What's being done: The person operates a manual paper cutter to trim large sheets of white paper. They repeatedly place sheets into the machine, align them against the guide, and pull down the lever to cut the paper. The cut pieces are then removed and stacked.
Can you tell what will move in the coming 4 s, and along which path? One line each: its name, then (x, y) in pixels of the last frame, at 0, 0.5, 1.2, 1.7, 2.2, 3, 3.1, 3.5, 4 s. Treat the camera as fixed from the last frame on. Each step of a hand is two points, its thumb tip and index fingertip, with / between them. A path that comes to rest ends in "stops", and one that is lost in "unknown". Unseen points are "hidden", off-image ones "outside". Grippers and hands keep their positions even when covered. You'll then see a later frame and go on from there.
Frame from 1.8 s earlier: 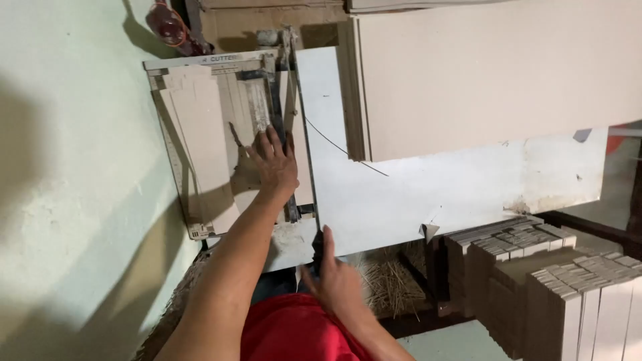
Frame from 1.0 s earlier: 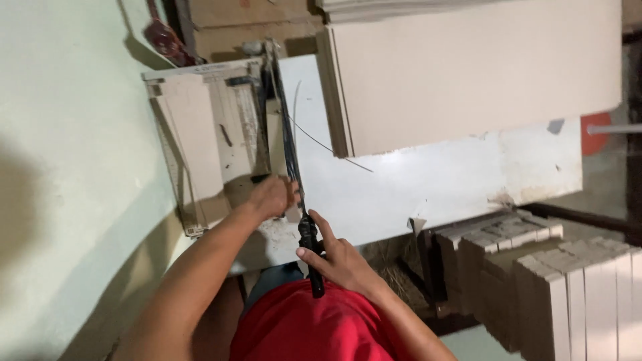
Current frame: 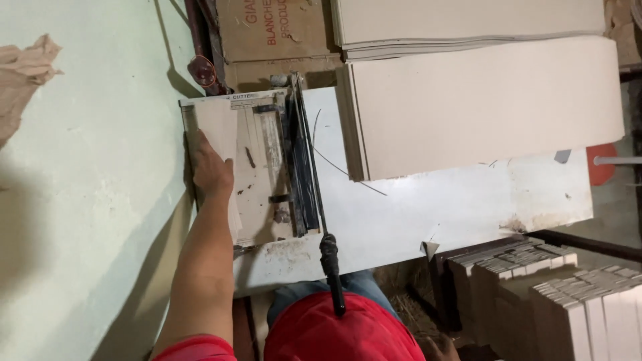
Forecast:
paper cutter lever with black handle: (322, 216) (322, 216) (322, 216) (322, 216) (322, 216) (322, 216) (322, 216) (311, 182) (320, 211)
large off-white paper sheet: (487, 108) (487, 108) (491, 99) (496, 99) (480, 138) (440, 135) stops
narrow paper strip: hidden hidden hidden hidden hidden hidden hidden (300, 153) (272, 159)
left hand: (231, 159)/(197, 133) (252, 182)/(207, 169) (391, 169)/(366, 154) (385, 154)/(375, 153) (321, 162)/(321, 158) (303, 198)/(296, 157) (303, 199)/(295, 157) (299, 198)/(295, 157) (287, 222)/(285, 223)
right hand: (425, 335)/(431, 332) (410, 281)/(412, 277) (434, 152)/(431, 167) (438, 156)/(444, 169) (419, 200)/(421, 213) (343, 206)/(344, 218) (335, 213)/(342, 210) (318, 254)/(326, 230) (366, 206)/(371, 211)

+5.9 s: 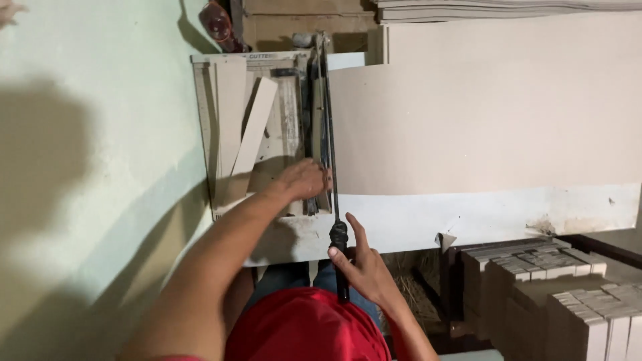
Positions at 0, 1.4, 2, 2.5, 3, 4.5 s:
paper cutter lever with black handle: (335, 191) (334, 190) (328, 164) (333, 187) stops
large off-white paper sheet: (487, 127) (481, 124) (482, 123) (482, 123) (482, 125) (467, 133)
narrow paper strip: hidden hidden (319, 131) (320, 134) (286, 136) hidden
left hand: (328, 188)/(324, 183) (321, 166)/(317, 121) (317, 174)/(313, 126) (323, 192)/(317, 199) (280, 193)/(277, 198) (288, 160)/(284, 124)
right hand: (332, 252)/(346, 216) (390, 185)/(384, 196) (329, 243)/(340, 212) (353, 169)/(351, 170) (331, 163)/(327, 157) (386, 191)/(379, 198)

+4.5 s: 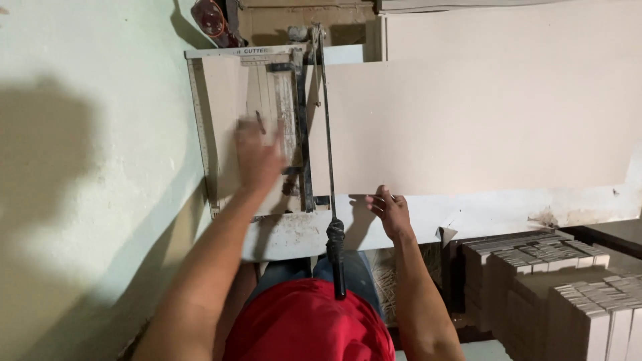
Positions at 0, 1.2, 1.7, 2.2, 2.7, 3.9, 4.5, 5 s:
paper cutter lever with black handle: (331, 183) (333, 188) (330, 184) (330, 184) (329, 172) (325, 163) (329, 186) (329, 186)
large off-white paper sheet: (466, 126) (483, 125) (484, 129) (463, 125) (468, 123) (468, 123) (483, 129) (463, 131)
narrow paper strip: hidden (318, 127) (238, 115) hidden hidden hidden hidden hidden
narrow paper strip: hidden hidden hidden hidden hidden (317, 127) (282, 136) hidden
left hand: (285, 157)/(279, 121) (331, 185)/(331, 177) (240, 192)/(240, 193) (276, 183)/(281, 164) (315, 174)/(310, 131) (315, 173)/(311, 127) (280, 191)/(279, 192) (251, 196)/(253, 195)
right hand: (384, 186)/(378, 193) (337, 244)/(352, 213) (406, 193)/(403, 201) (376, 189)/(372, 191) (324, 246)/(342, 210) (331, 240)/(340, 210) (401, 187)/(411, 194) (382, 188)/(381, 193)

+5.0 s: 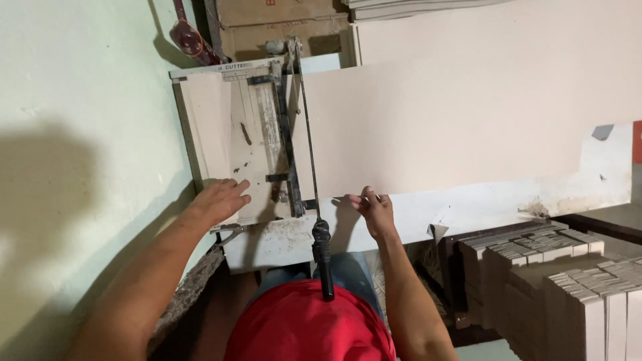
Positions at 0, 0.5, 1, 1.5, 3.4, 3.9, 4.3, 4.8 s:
paper cutter lever with black handle: (315, 188) (315, 188) (312, 163) (314, 189) stops
large off-white paper sheet: (439, 126) (438, 122) (438, 122) (438, 122) (438, 122) (433, 123) (443, 123) (417, 131)
narrow paper strip: hidden hidden (298, 129) (289, 149) hidden hidden hidden hidden
narrow paper strip: hidden hidden hidden hidden (295, 134) (282, 155) hidden hidden
left hand: (240, 203)/(243, 202) (302, 183)/(294, 139) (298, 182)/(294, 139) (298, 204)/(293, 211) (296, 162)/(304, 167) (256, 211)/(251, 219) (242, 200)/(239, 199) (303, 181)/(294, 139)
right hand: (367, 187)/(366, 192) (343, 193)/(344, 202) (315, 242)/(326, 211) (367, 196)/(378, 201) (318, 209)/(320, 206) (307, 175)/(298, 176) (396, 183)/(394, 193) (365, 188)/(363, 197)

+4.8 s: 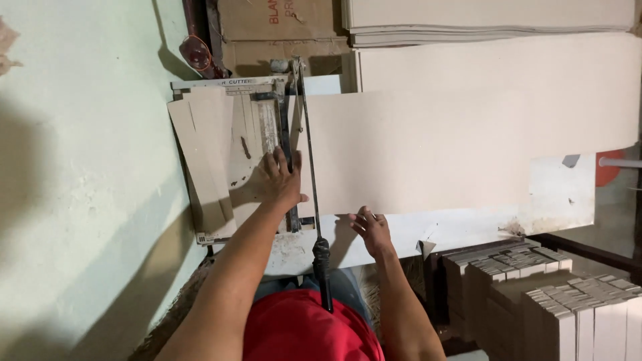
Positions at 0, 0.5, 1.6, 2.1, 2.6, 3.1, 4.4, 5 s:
paper cutter lever with black handle: (315, 203) (313, 182) (315, 203) stops
left hand: (305, 195)/(298, 153) (298, 197)/(295, 151) (288, 225)/(284, 229) (240, 181)/(202, 151) (229, 163)/(192, 144) (304, 191)/(297, 151) (287, 228)/(283, 234) (294, 192)/(299, 162)
right hand: (364, 203)/(361, 211) (306, 254)/(322, 228) (382, 200)/(389, 209) (361, 207)/(360, 212) (361, 205)/(359, 211) (360, 204)/(355, 211) (373, 203)/(383, 208) (360, 201)/(355, 208)

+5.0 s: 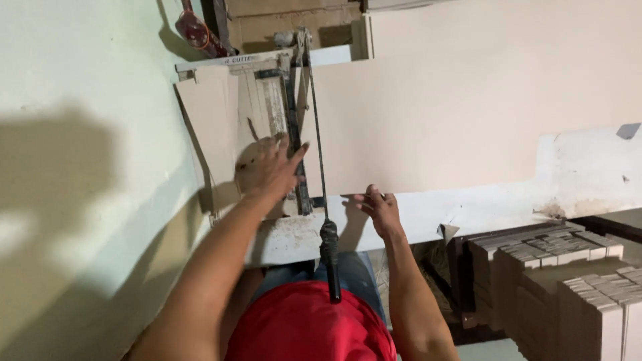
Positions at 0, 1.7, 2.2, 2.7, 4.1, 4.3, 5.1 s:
large off-white paper sheet: (421, 124) (445, 161) (540, 202) (500, 120) (394, 114) (399, 111) (399, 111)
left hand: (300, 176)/(305, 144) (240, 164)/(205, 129) (233, 140)/(193, 108) (277, 217)/(248, 186) (309, 173)/(303, 131) (304, 171)/(299, 129) (306, 157)/(313, 156)
right hand: (372, 184)/(367, 191) (457, 231)/(467, 220) outside (495, 132)/(515, 113) (374, 180)/(372, 186) (355, 193)/(357, 206) (323, 235)/(337, 206)

